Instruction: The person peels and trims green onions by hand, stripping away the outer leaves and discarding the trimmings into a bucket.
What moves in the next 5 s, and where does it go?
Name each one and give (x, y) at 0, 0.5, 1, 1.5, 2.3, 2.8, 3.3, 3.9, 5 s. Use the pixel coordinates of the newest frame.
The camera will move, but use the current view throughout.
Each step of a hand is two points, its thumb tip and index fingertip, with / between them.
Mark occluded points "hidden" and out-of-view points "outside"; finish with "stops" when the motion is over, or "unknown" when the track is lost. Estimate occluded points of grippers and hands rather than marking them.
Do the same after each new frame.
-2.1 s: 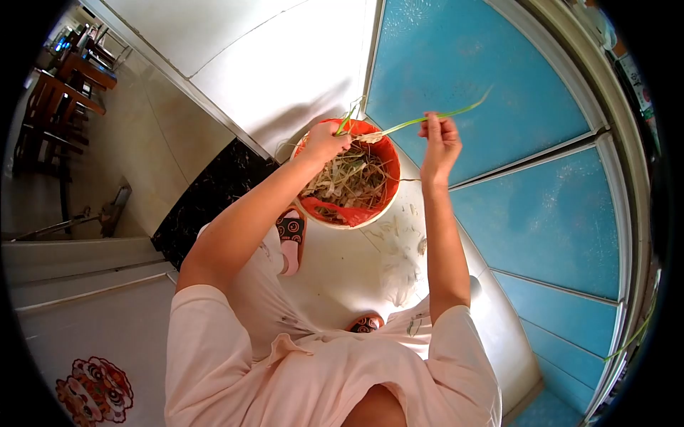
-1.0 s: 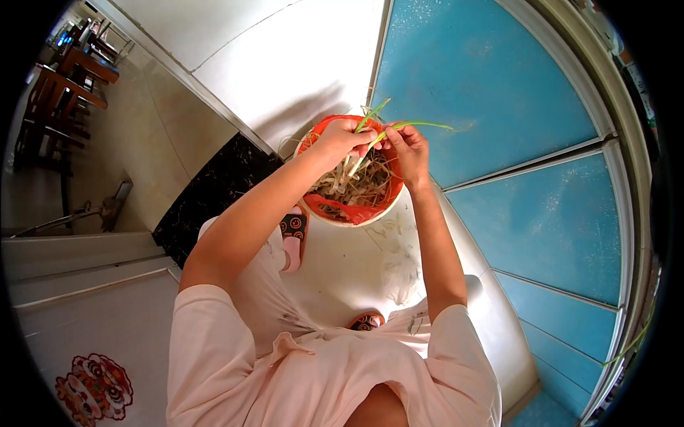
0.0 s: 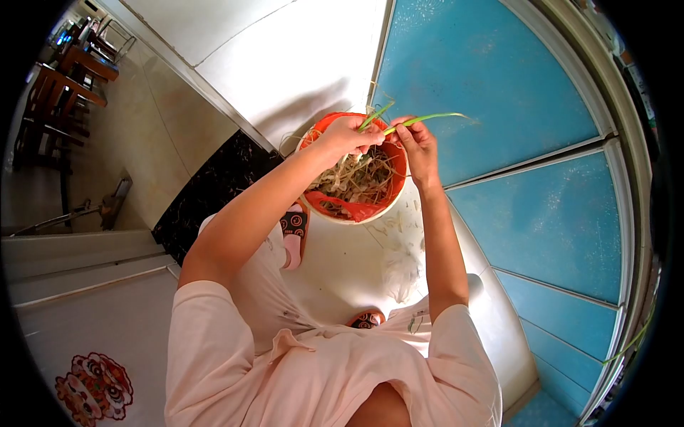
green onion: (395, 127) (400, 127) (399, 128) (409, 128) (426, 125) (412, 119) (401, 112) (402, 120) (398, 148)
green onion: (363, 126) (363, 127) (362, 131) (346, 126) (362, 142) (363, 136) (358, 138) (360, 137) (351, 126)
left hand: (380, 137)/(381, 136) (381, 134)/(383, 133) (381, 137)/(383, 136) (363, 122)/(363, 123) (379, 153)/(376, 151) (380, 142)/(376, 146) (368, 143)/(358, 147) (374, 140)/(371, 148) (375, 130)/(375, 127)
right hand: (399, 127)/(392, 123) (400, 127)/(392, 125) (401, 129)/(392, 127) (417, 124)/(409, 120) (442, 122)/(437, 117) (400, 118)/(391, 119) (392, 111)/(384, 114) (390, 120)/(381, 127) (396, 167)/(399, 165)

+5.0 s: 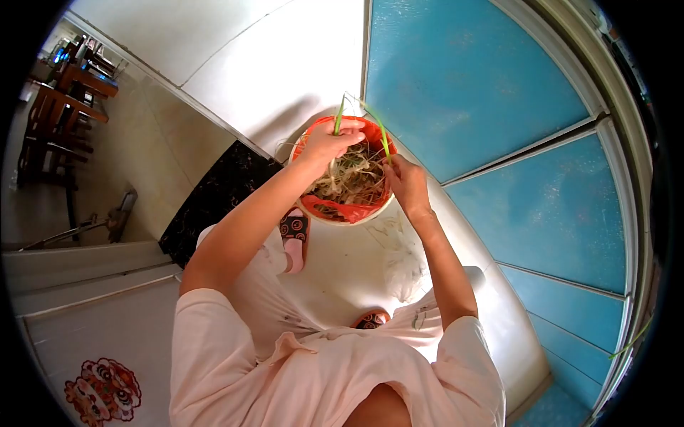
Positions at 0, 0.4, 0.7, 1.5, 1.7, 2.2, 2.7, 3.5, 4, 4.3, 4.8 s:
green onion: (386, 147) (370, 152) (369, 144) (378, 135) (383, 135) (386, 130) (415, 128) (400, 132) (427, 130) (430, 140) (435, 144)
green onion: (337, 129) (344, 129) (339, 129) (354, 145) (345, 136) (354, 146) (375, 138) (369, 136) (382, 131) (385, 136) (389, 141)
left hand: (360, 132)/(361, 129) (370, 136)/(369, 140) (363, 134)/(359, 137) (364, 156)/(361, 145) (355, 142)/(355, 137) (360, 135)/(366, 141) (328, 153)/(321, 156) (357, 142)/(356, 145) (333, 149)/(327, 152) (320, 154)/(319, 155) (316, 153)/(312, 152)
right hand: (386, 167)/(389, 165) (365, 151)/(364, 151) (366, 142)/(367, 148) (358, 133)/(363, 136) (368, 132)/(371, 136) (363, 123)/(366, 127) (396, 118)/(396, 122) (377, 125)/(380, 129) (411, 115)/(410, 118) (416, 123)/(414, 128) (422, 130)/(420, 136)

